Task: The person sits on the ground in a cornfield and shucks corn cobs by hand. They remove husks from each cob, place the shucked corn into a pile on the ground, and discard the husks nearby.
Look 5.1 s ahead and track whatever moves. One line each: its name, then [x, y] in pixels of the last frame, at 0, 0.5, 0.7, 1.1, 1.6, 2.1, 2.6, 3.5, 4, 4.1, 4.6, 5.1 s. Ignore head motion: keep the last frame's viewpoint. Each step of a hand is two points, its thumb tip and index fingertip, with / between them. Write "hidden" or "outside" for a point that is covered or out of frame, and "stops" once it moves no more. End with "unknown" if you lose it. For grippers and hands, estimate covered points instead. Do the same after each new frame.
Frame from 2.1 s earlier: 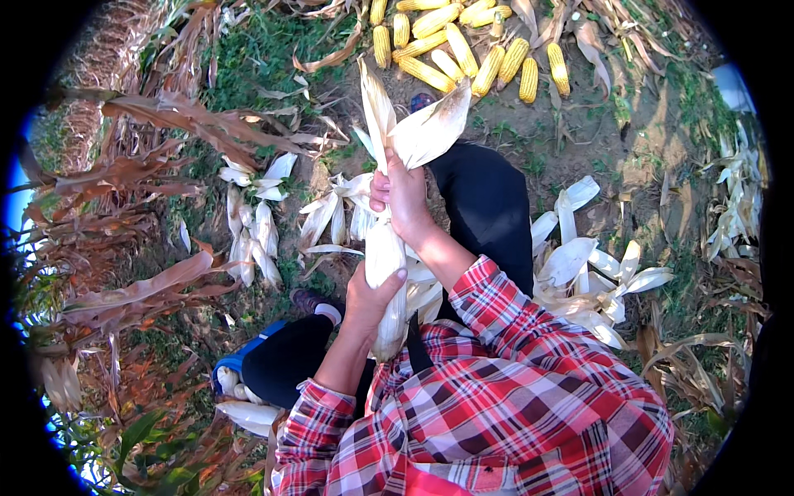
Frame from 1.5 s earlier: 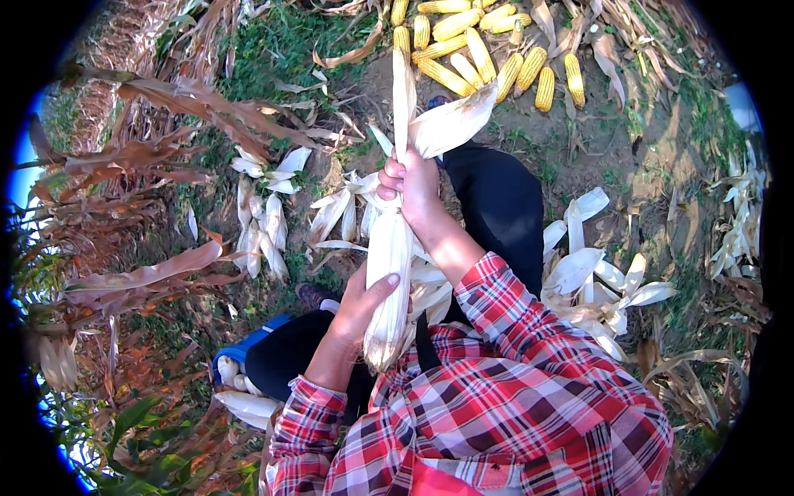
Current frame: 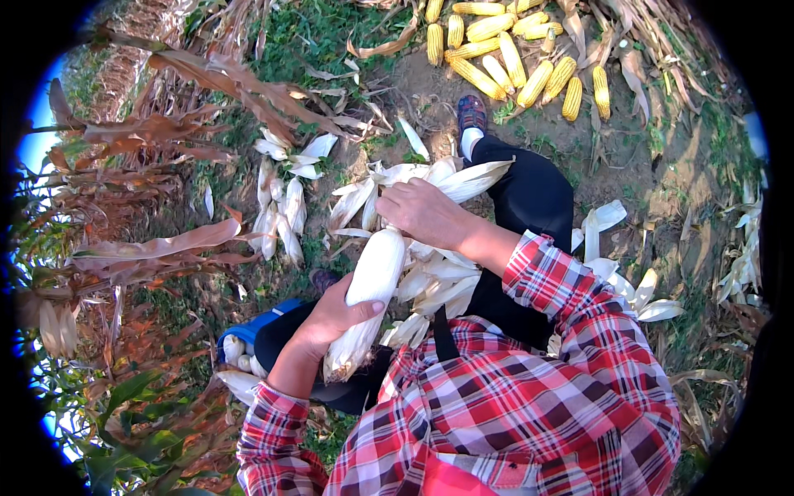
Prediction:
corn cob being shucked: [366, 301] [386, 303] [387, 303] [390, 301] [398, 292] [375, 279] [350, 232] [339, 257] [338, 222] [342, 215] [265, 240] [305, 208]
outer corn husks with stem: [447, 182] [446, 185] [446, 184] [447, 183] [453, 183] [459, 186] [473, 196] [466, 227] [478, 227] [483, 222] [610, 119] hidden
left hand: [384, 305]/[378, 282] [395, 284]/[402, 283] [397, 283]/[403, 282] [400, 281]/[406, 281] [402, 268]/[413, 276] [350, 250]/[380, 254] [269, 253]/[295, 234] [277, 238]/[294, 231] [276, 218]/[290, 203] [251, 223]/[262, 210] [217, 250]/[229, 238] [246, 199]/[264, 193]
right hand: [391, 221]/[391, 217] [390, 218]/[389, 215] [390, 215]/[390, 214] [391, 213]/[391, 211] [391, 212]/[396, 205] [398, 206]/[398, 198] [408, 195]/[405, 187] [401, 261]/[395, 253] [399, 241]/[395, 234] [410, 226]/[406, 219] [631, 83]/[633, 89] [623, 252]/[638, 250]

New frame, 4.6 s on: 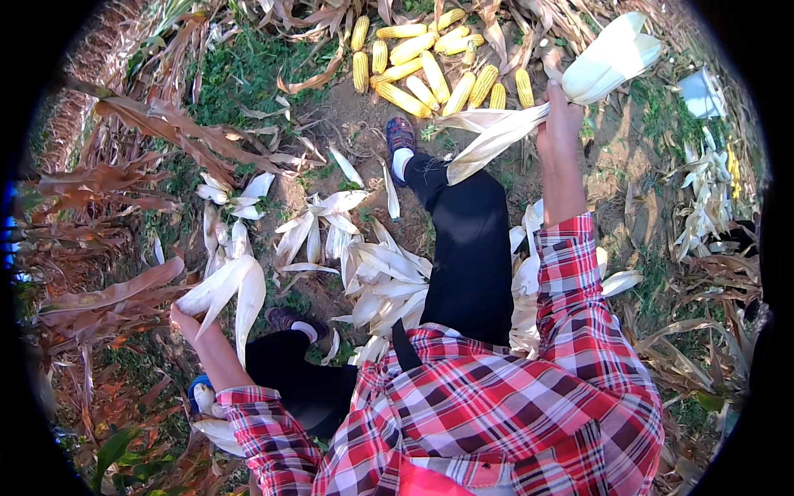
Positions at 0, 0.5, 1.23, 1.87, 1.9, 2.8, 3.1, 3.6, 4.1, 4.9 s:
corn cob being shucked: [216, 288] [249, 252] [272, 236] [283, 202] [281, 201] [291, 187] [286, 201] [283, 195] [280, 221] [277, 206]
torn pale corn husk: hidden [276, 280] [218, 203] [248, 234] [248, 234] hidden hidden hidden hidden hidden
left hand: [171, 303]/[181, 289] [192, 248]/[208, 241] [216, 204]/[227, 201] [225, 214]/[208, 208] [230, 213]/[211, 205] [277, 185]/[275, 192] [224, 194]/[238, 200] [257, 192]/[270, 202] [218, 187]/[231, 196] [239, 193]/[255, 187]
right hand: [551, 80]/[554, 84] [568, 240]/[583, 235] [270, 251]/[265, 216] [288, 199]/[286, 203] [285, 197]/[283, 202] [306, 166]/[288, 187] [298, 178]/[275, 206] [296, 168]/[283, 202] [288, 190]/[279, 237] [291, 151]/[283, 157]

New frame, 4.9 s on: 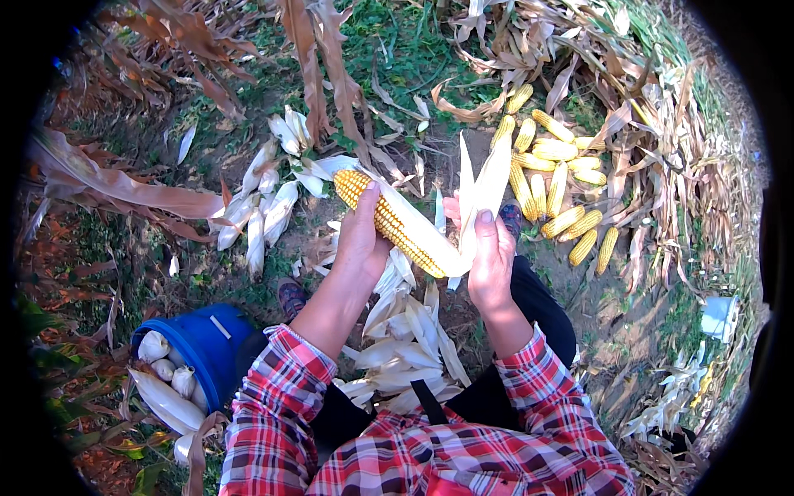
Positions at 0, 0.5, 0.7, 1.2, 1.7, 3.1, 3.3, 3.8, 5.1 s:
corn cob being shucked: [397, 226] [360, 215] [366, 218] [384, 228] [398, 206] [353, 216] [352, 218] [353, 218] [401, 234]
bunch of inner corn husks: [483, 192] [390, 172] [359, 243] [458, 186] [478, 185] [433, 180] [431, 181] [388, 216] [374, 213]
left hand: [370, 184]/[383, 186] [319, 181]/[342, 179] [348, 193]/[377, 204] [382, 206]/[409, 221] [370, 191]/[419, 208] [345, 189]/[372, 196] [345, 190]/[371, 197] [350, 187]/[373, 192] [392, 222]/[408, 241]
right hand: [489, 213]/[460, 199] [430, 239]/[428, 211] [378, 282]/[384, 236] [430, 216]/[422, 224] [459, 243]/[456, 263] [430, 226]/[419, 202] [426, 226]/[418, 205] [405, 253]/[401, 239] [409, 250]/[393, 252]

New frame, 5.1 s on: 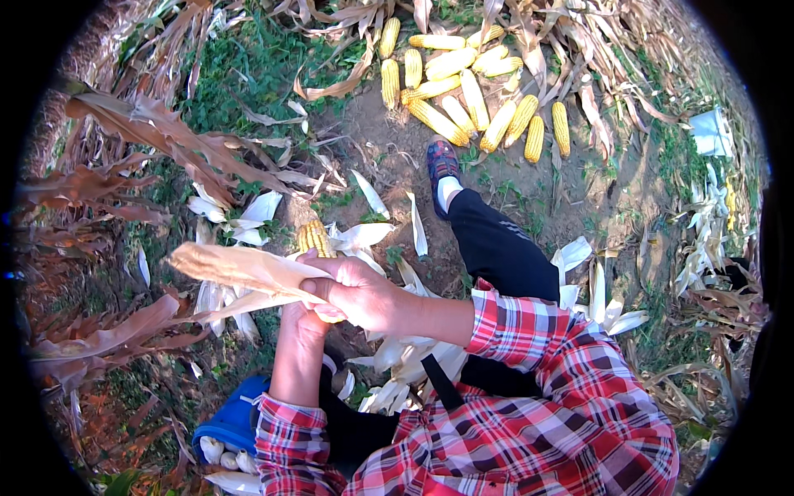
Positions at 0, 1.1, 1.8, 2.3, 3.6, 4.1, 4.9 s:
corn cob being shucked: [318, 254] [349, 280] [305, 252] [462, 171] hidden hidden hidden
bunch of inner corn husks: [252, 273] [336, 152] hidden hidden hidden hidden hidden
unshucked ear of corn: [244, 319] [244, 319] [244, 319] [244, 319] [244, 319] [236, 305] [250, 268]
heap of loose corn husks: [362, 242] [362, 242] [362, 242] [362, 242] [362, 242] [362, 242] [308, 253]
left hand: [302, 249]/[327, 257] [368, 302]/[356, 258] [297, 254]/[301, 236] [299, 245]/[304, 236] [281, 297]/[273, 294] [263, 319]/[247, 323] [327, 268]/[317, 242]
right hand: [301, 286]/[294, 292] [358, 180]/[352, 194] [332, 232]/[325, 236] [456, 152]/[448, 167] [401, 322]/[376, 297] [368, 310]/[344, 283] [357, 315]/[336, 288]

